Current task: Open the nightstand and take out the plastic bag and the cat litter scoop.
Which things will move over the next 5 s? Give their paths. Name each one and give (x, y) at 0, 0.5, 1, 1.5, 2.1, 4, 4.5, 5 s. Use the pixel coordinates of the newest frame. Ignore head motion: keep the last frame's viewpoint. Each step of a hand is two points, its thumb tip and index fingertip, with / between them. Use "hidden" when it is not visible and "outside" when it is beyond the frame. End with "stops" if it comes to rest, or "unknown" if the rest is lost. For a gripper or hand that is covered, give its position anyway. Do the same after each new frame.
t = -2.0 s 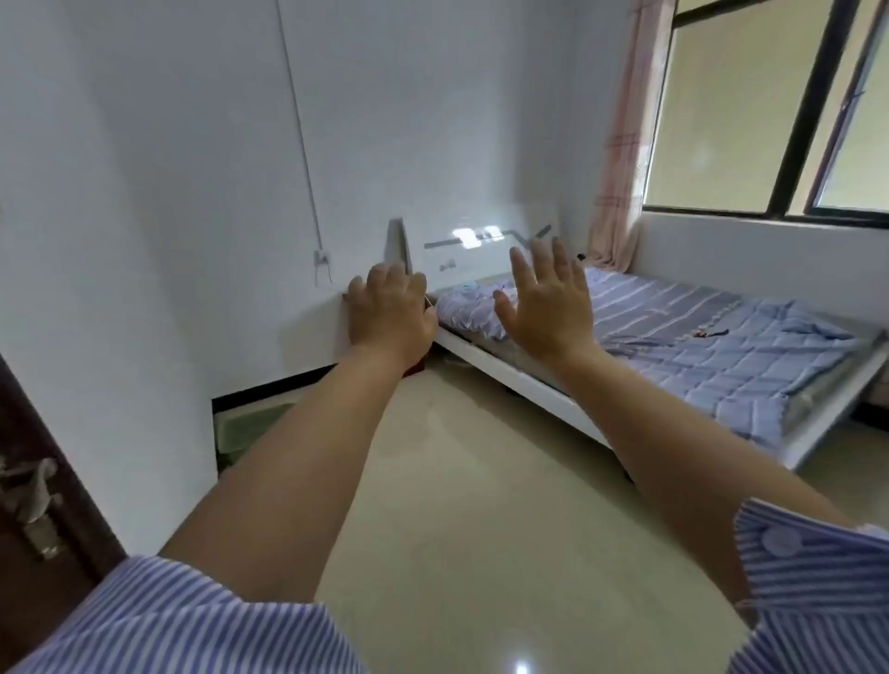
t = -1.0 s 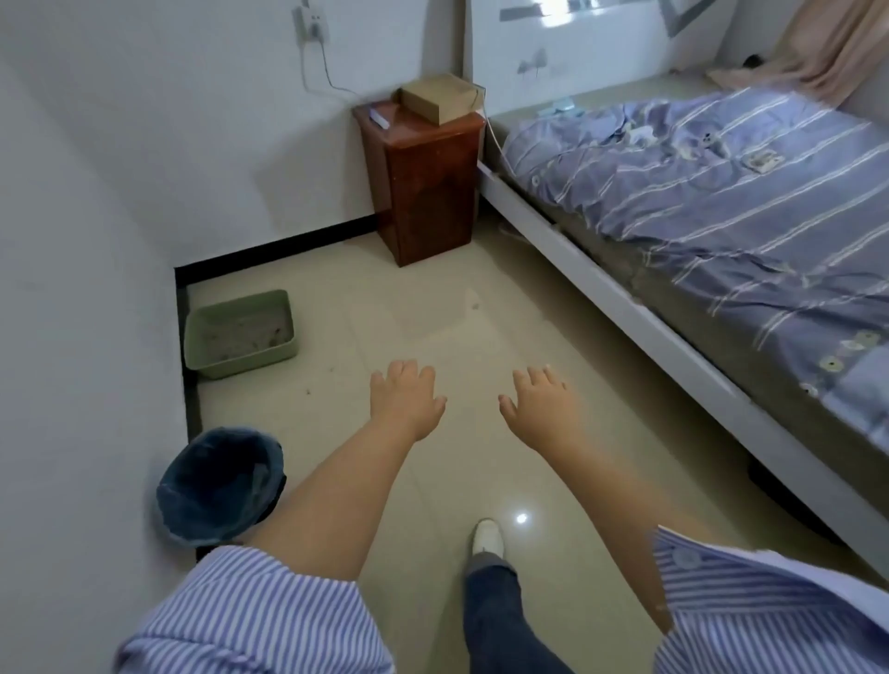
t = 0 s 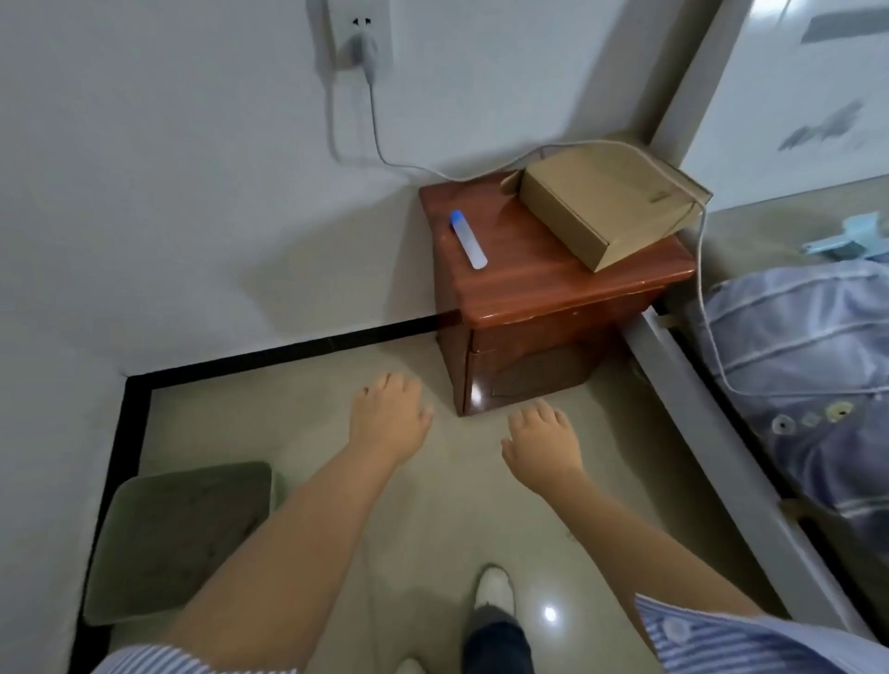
wooden nightstand door: (539, 372) (539, 372) (537, 370) (566, 409) (645, 436) (583, 386) stops
translucent plastic bag with red print: hidden hidden hidden hidden (497, 369) (512, 393) (492, 421) (455, 428)
left hand: (426, 400)/(412, 380) (463, 317)/(460, 303) (461, 323)/(460, 309) (525, 393)/(542, 379) (658, 421)/(697, 409) (513, 401)/(503, 384) (478, 414)/(475, 404) (431, 426)/(433, 422)
right hand: (505, 433)/(512, 410) (477, 405)/(466, 379) (474, 396)/(478, 386) (535, 453)/(529, 451) (710, 503)/(729, 485) (529, 393)/(523, 402) unknown

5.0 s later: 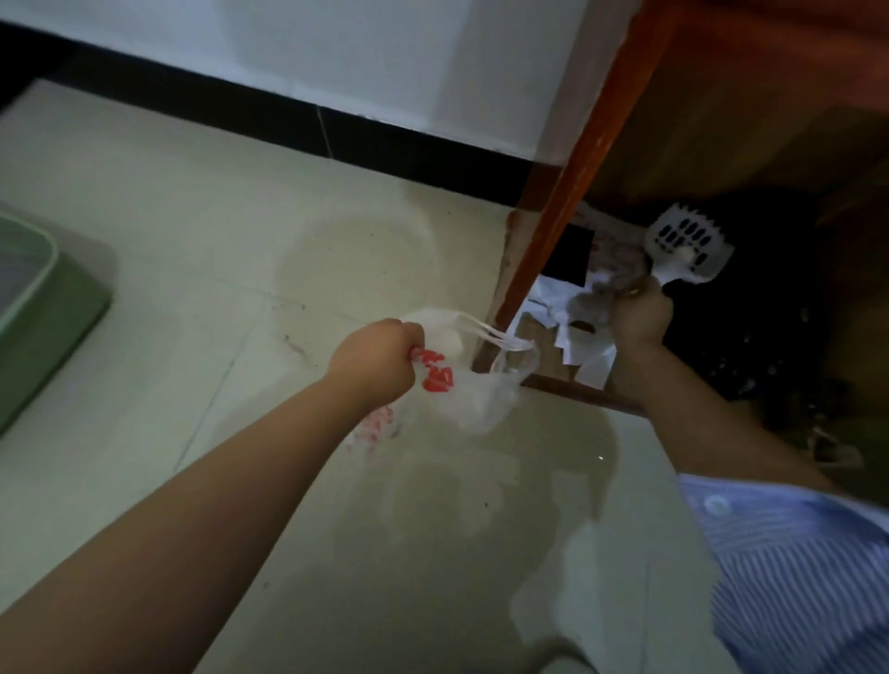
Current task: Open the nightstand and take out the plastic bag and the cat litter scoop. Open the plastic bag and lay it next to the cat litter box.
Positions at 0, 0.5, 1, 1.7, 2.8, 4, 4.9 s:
translucent plastic bag with red print: (444, 378) (244, 501) outside outside outside outside outside
white slotted cat litter scoop: (683, 253) (418, 496) outside outside outside stops
left hand: (400, 346)/(412, 344) (282, 413)/(269, 410) outside outside outside outside outside
right hand: (629, 289)/(611, 301) (454, 595)/(469, 534) outside outside outside outside outside

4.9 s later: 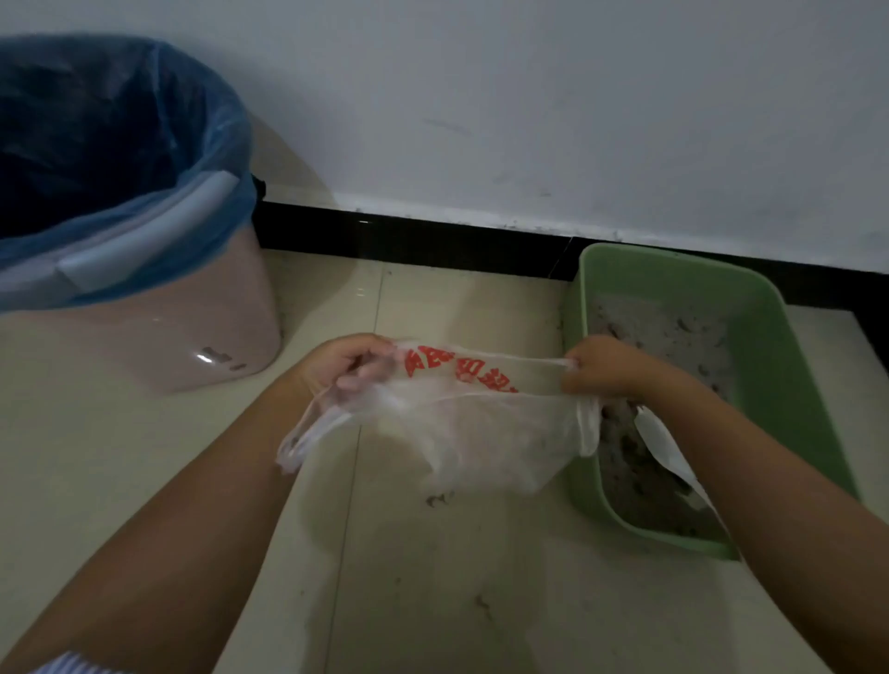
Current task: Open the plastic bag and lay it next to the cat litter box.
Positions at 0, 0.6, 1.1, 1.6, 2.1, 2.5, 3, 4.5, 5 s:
translucent plastic bag with red print: (465, 414) (457, 350) (441, 355) (461, 377) (451, 388) (441, 386) (457, 385) (423, 404) (492, 413)
white slotted cat litter scoop: (667, 456) (667, 456) (667, 456) (667, 456) (667, 456) (667, 456) (667, 456) (667, 456) (699, 459)
left hand: (417, 340)/(426, 356) (398, 352)/(403, 344) (331, 293)/(376, 303) (392, 391)/(381, 379) (366, 398)/(368, 388) (375, 366)/(375, 391) (388, 409)/(348, 380) (343, 363)/(332, 373) (474, 413)/(475, 377)
right hand: (561, 386)/(579, 391) (560, 339)/(571, 320) (546, 339)/(551, 353) (615, 306)/(557, 312) (603, 336)/(577, 348) (506, 381)/(501, 325) (537, 351)/(531, 367) (499, 434)/(491, 426) (614, 441)/(607, 444)

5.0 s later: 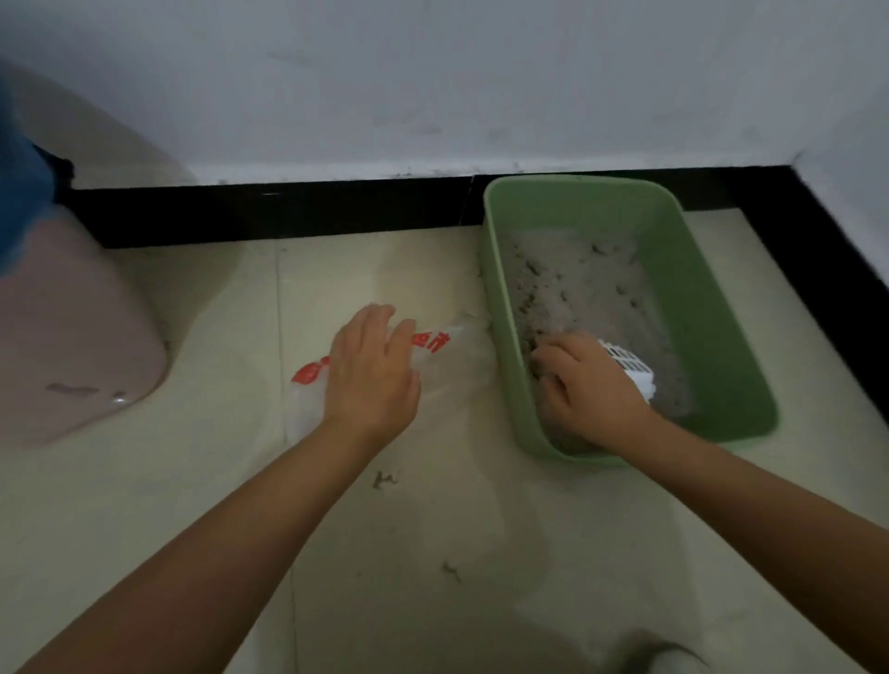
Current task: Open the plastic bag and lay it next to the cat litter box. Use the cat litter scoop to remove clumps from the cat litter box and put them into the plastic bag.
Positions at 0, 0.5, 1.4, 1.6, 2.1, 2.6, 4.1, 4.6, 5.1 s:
translucent plastic bag with red print: (428, 382) (428, 382) (428, 382) (428, 382) (428, 382) (428, 382) (406, 375) (403, 360) (403, 360)
white slotted cat litter scoop: (629, 375) (711, 356) (725, 352) (713, 338) (720, 310) (744, 311) (596, 281) (729, 393) (667, 366)
left hand: (403, 380)/(397, 342) (541, 388)/(519, 397) (548, 396)/(539, 389) (546, 395)/(525, 392) (546, 394)/(526, 392) (479, 345)/(471, 303) (385, 334)/(374, 316) (559, 426)/(544, 417) (574, 416)/(548, 417)
right hand: (548, 377)/(543, 380) (693, 391)/(699, 382) (629, 398)/(665, 410) (635, 388)/(651, 398) (642, 366)/(658, 375) (635, 364)/(662, 380) (586, 312)/(615, 330) (675, 408)/(723, 417) (593, 400)/(609, 407)

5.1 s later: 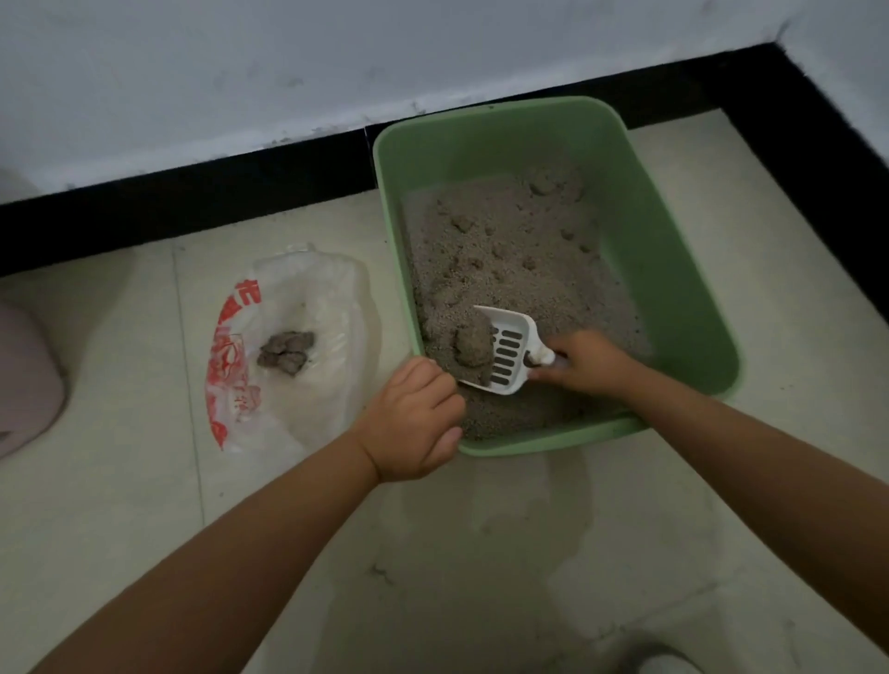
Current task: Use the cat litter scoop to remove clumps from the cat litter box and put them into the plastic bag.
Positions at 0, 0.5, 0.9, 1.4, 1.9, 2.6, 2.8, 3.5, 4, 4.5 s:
translucent plastic bag with red print: (289, 359) (289, 359) (289, 359) (296, 372) (290, 386) (258, 361) stops
white slotted cat litter scoop: (506, 352) (547, 280) (544, 286) (387, 290) (261, 335) (570, 312) (543, 317) (469, 262) (518, 242) (501, 245)
left hand: (467, 405)/(446, 406) (467, 425)/(438, 409) (473, 431)/(443, 413) (226, 345)/(199, 334) (191, 334)/(200, 347) (429, 359)/(419, 366) (436, 359)/(426, 366) (440, 361)/(430, 368) (438, 367)/(424, 371) (343, 343)/(340, 304)
right hand: (522, 372)/(544, 377) (571, 317)/(577, 325) (567, 323)/(587, 344) (427, 321)/(454, 335) (316, 343)/(336, 345) (611, 333)/(637, 352) (574, 335)/(599, 352) (484, 295)/(485, 302) (541, 283)/(538, 283) (532, 291)/(536, 305)

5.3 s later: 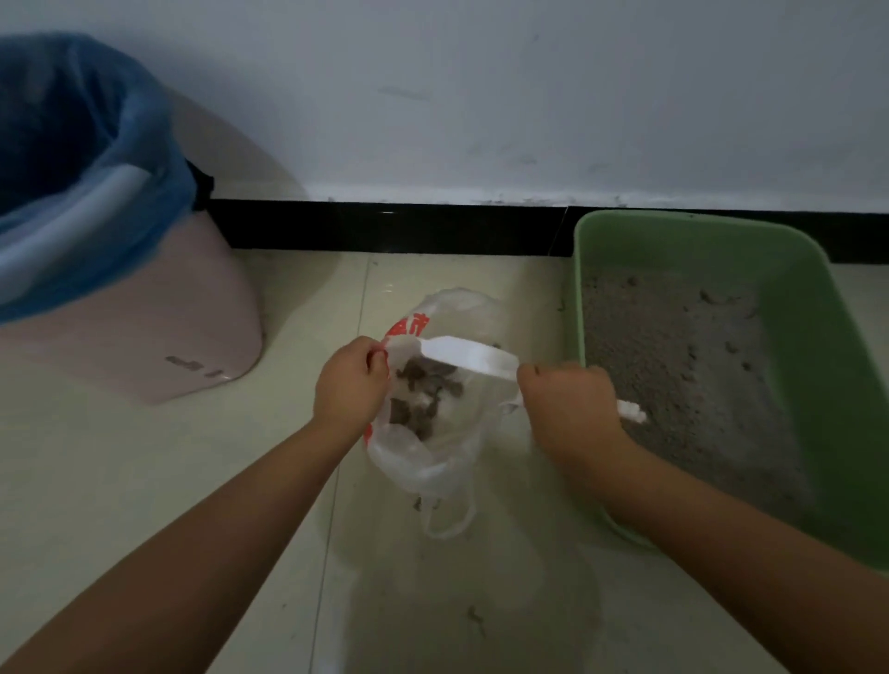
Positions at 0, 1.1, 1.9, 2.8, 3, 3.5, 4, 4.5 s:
translucent plastic bag with red print: (438, 403) (434, 366) (434, 366) (434, 366) (434, 366) (442, 399) (474, 408) (475, 391)
white slotted cat litter scoop: (479, 363) (821, 440) (689, 320) (735, 324) (750, 346) (712, 366) (572, 361) (528, 340)
left hand: (373, 348)/(374, 346) (598, 393)/(577, 396) (600, 394)/(584, 395) (605, 394)/(583, 395) (602, 399)/(580, 397) (411, 352)/(403, 328) (471, 276)/(484, 302) (448, 277)/(448, 254)
right hand: (529, 393)/(528, 372) (874, 470)/outside (688, 342)/(702, 364) (736, 368)/(739, 388) (752, 391)/(774, 415) (731, 411)/(748, 444) (611, 395)/(633, 422) (576, 368)/(567, 343)

